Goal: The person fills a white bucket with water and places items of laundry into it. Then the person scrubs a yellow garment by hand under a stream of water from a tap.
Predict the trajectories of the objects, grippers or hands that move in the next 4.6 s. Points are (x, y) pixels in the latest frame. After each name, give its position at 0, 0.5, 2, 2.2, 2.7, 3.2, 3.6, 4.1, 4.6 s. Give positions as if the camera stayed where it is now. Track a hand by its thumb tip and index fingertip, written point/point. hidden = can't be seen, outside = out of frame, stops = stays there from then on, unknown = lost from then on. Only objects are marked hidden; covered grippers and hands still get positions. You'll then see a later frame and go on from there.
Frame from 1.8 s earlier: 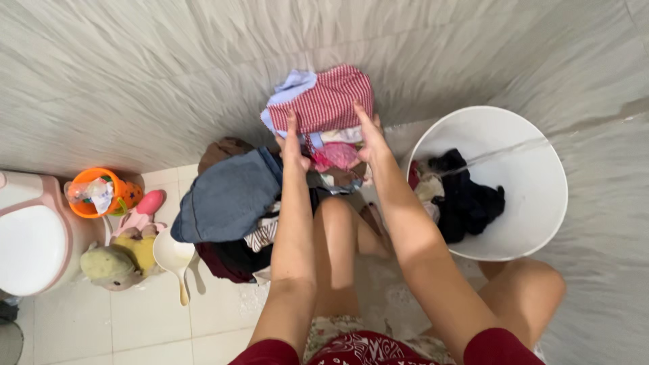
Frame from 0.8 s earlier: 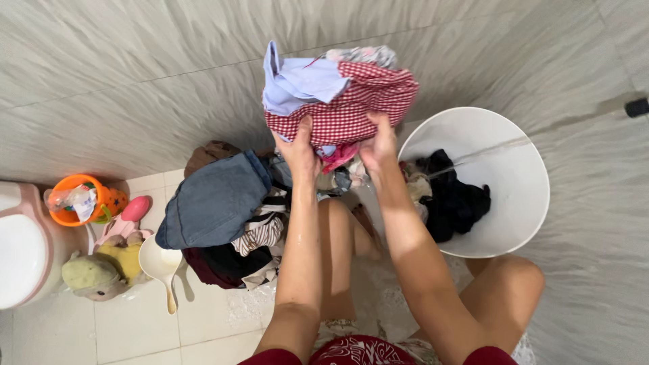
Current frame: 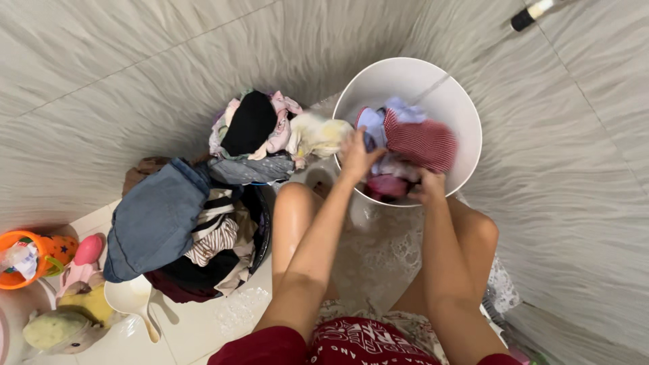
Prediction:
red checkered and light blue clothes bundle: (406, 144) (429, 145) stops
cream patterned cloth: (316, 137) (335, 121) (371, 142) (371, 142) (371, 142) hidden hidden hidden hidden
black, pink and grey clothes bundle: (251, 132) (251, 132) (264, 124) (265, 123) (313, 99) (406, 121) (397, 145) stops
pale green garment: hidden hidden (226, 127) (226, 127) (260, 112) (328, 123) (333, 124) (335, 122) (363, 131)
left hand: (382, 152)/(363, 129) (329, 142)/(327, 118) (275, 161)/(269, 135) (270, 157)/(269, 133) (308, 152)/(312, 128) (398, 173)/(409, 143) (334, 152)/(318, 134) (342, 155)/(336, 153) (344, 155)/(336, 154)
right hand: (418, 168)/(422, 162) (372, 179)/(374, 180) (279, 134)/(299, 123) (285, 133)/(291, 128) (330, 114)/(317, 105) (416, 141)/(420, 137) (344, 142)/(361, 117) (346, 131)/(356, 122) (357, 164)/(360, 148)

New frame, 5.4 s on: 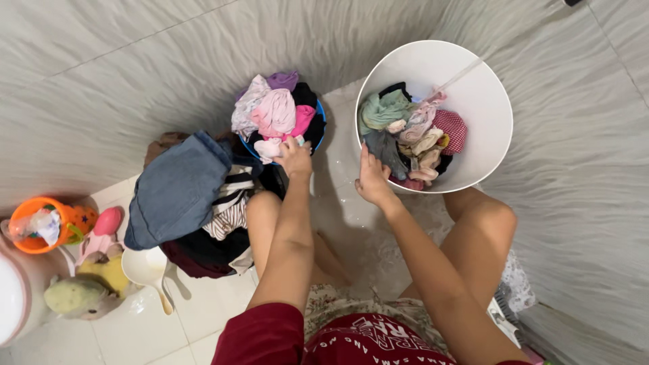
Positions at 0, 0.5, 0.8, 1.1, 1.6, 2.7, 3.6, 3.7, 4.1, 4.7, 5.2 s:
blue plastic basket: (282, 127) (317, 160) (334, 216) (366, 238) (403, 246) (403, 246) (376, 225) (375, 224) (372, 239) (374, 247) (373, 240)
pink and purple clothes bundle: (272, 108) (272, 108) (272, 108) (272, 108) (365, 206) (385, 183) (395, 127) stops
small pale pink cloth: (270, 149) (270, 149) (270, 149) (270, 149) (385, 260) hidden (390, 269) (390, 269) (383, 283) (403, 283) (457, 263)
left hand: (307, 150)/(307, 147) (323, 185)/(320, 182) (354, 229)/(350, 218) (379, 253)/(379, 236) (383, 267)/(389, 249) (399, 221)/(399, 200) (408, 246)/(416, 242) (406, 254)/(413, 249) (397, 260)/(419, 250) (400, 269)/(419, 257) (457, 261)/(456, 243)
right hand: (359, 183)/(367, 146) (370, 192)/(364, 171) (358, 219)/(372, 194) (362, 232)/(385, 207) (365, 221)/(392, 203) (407, 230)/(416, 215) (409, 259)/(410, 250) (399, 267)/(400, 258) (377, 286)/(376, 279) (390, 277)/(388, 272) (458, 271)/(456, 260)

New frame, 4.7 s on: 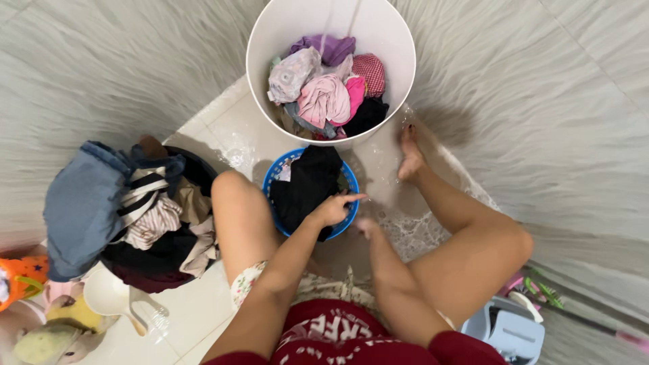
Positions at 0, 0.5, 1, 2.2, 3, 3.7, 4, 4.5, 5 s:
blue plastic basket: (310, 193) (306, 185) (306, 185) (306, 185) (302, 182) stops
small pale pink cloth: (359, 225) (387, 180) (401, 172) (381, 129) (330, 80) stops
black garment: (306, 186) (306, 186) (306, 186) (306, 178) (315, 164) (311, 73) stops
floral, brown and olive clothes bundle: hidden hidden hidden hidden hidden (291, 177) (292, 168) (294, 171) (241, 25)
left hand: (349, 211)/(365, 193) (395, 182)/(391, 165) (392, 165)/(387, 163) (352, 163)/(339, 154) (303, 172)/(301, 142) (304, 172)/(302, 141) (299, 196)/(309, 168) (303, 191)/(303, 176) (294, 92)/(288, 63)
right hand: (350, 225)/(349, 221) (398, 191)/(396, 183) (425, 150)/(416, 156) (415, 104)/(413, 104) (337, 175)/(337, 170) (324, 198)/(326, 163) (318, 216)/(312, 174) (318, 201)/(320, 181) (321, 107)/(332, 67)

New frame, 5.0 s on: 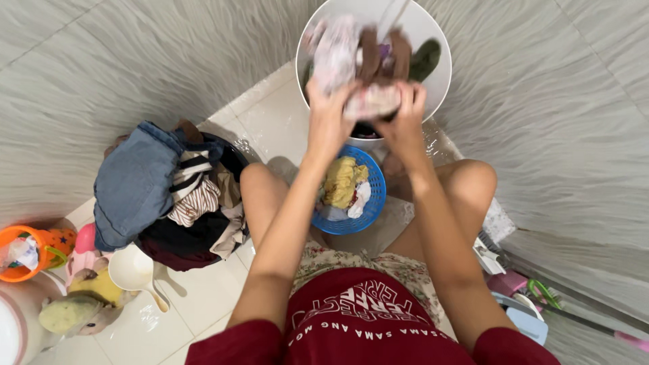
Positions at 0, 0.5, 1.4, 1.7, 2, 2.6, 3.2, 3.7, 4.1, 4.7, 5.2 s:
blue plastic basket: (343, 191) (343, 191) (339, 185) (336, 185) (338, 183) (334, 189) (326, 119) (302, 56) (314, 53) (339, 54) outside
floral, brown and olive clothes bundle: (367, 69) (404, 76) stops
plain yellow garment: (343, 181) (343, 171) (389, 78) (385, 21) stops
red, pink and white clothes bundle: (355, 203) (355, 203) (355, 203) (355, 203) (355, 203) (335, 185) (309, 134) hidden hidden hidden (370, 93)
left hand: (355, 109)/(356, 81) (348, 189)/(332, 157) (364, 102)/(347, 69) (325, 114)/(318, 106) (310, 163)/(306, 152) (287, 180)/(289, 169) (270, 94)/(269, 93) outside/(339, 7) (346, 21)/(331, 2) (293, 14)/(281, 20) outside
right hand: (374, 122)/(394, 85) (354, 186)/(356, 167) (377, 180)/(378, 174) (372, 187)/(383, 173) (367, 190)/(374, 179) (377, 188)/(371, 173) (370, 124)/(368, 109) (353, 102)/(343, 79) (368, 64)/(367, 59) (407, 61)/(406, 48) (440, 24)/(434, 3)

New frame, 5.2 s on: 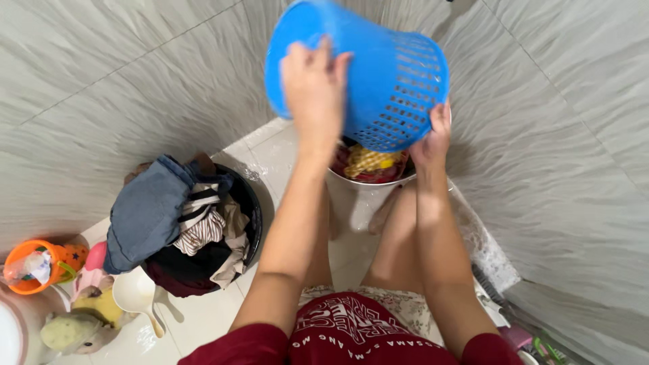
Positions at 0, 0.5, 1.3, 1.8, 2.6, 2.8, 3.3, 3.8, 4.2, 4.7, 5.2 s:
blue plastic basket: (357, 76) (360, 50) (416, 21) (423, 13) (410, 26) (406, 25) (395, 20) (418, 42) (427, 45) (364, 70) (319, 113)
left hand: (348, 55)/(328, 34) (300, 90)/(286, 77) (425, 17)/(430, 20) (427, 19)/(428, 18) (369, 82)/(348, 31) (368, 85)/(347, 32) (360, 86)/(333, 50) (382, 85)/(359, 50) (400, 72)/(361, 37) (331, 108)/(294, 61) (304, 169)/(308, 165)
right hand: (439, 103)/(434, 84) (422, 54)/(431, 29) (392, 108)/(393, 105) (393, 99)/(386, 90) (412, 33)/(405, 18) (409, 16)/(409, 10) (430, 40)/(420, 29) (459, 77)/(453, 64) (464, 85)/(457, 79) (393, 115)/(386, 99) (380, 148)/(379, 108)

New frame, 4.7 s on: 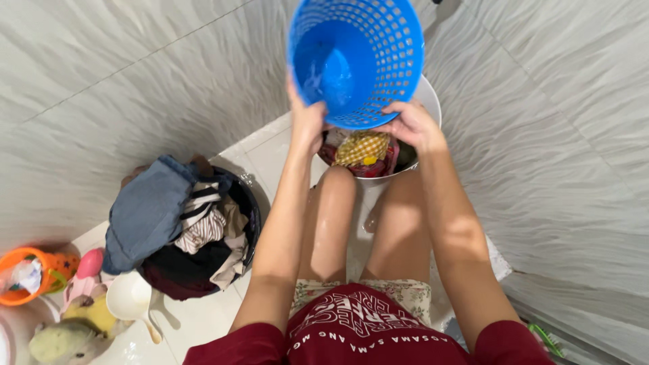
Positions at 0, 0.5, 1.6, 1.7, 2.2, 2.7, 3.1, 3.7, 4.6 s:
blue plastic basket: (355, 61) (315, 104) (268, 115) (261, 124) (254, 145) (252, 138) stops
yellow checkered garment: (362, 148) (362, 148) (362, 148) (362, 148) (355, 148) (359, 132) (380, 74) (389, 72) (392, 46)
left hand: (324, 102)/(288, 58) (298, 166)/(302, 163) (291, 172)/(286, 170) (284, 174)/(276, 172) (273, 168)/(273, 165) (355, 150)/(340, 134) (374, 70)/(367, 62) (397, 43)/(397, 43) (375, 63)/(367, 38)
right hand: (383, 109)/(375, 94) (371, 139)/(369, 101) (327, 150)/(316, 122) (318, 148)/(309, 118) (365, 138)/(355, 136) (360, 146)/(374, 113) (386, 77)/(389, 68) (387, 71)/(389, 64) (413, 46)/(415, 35)

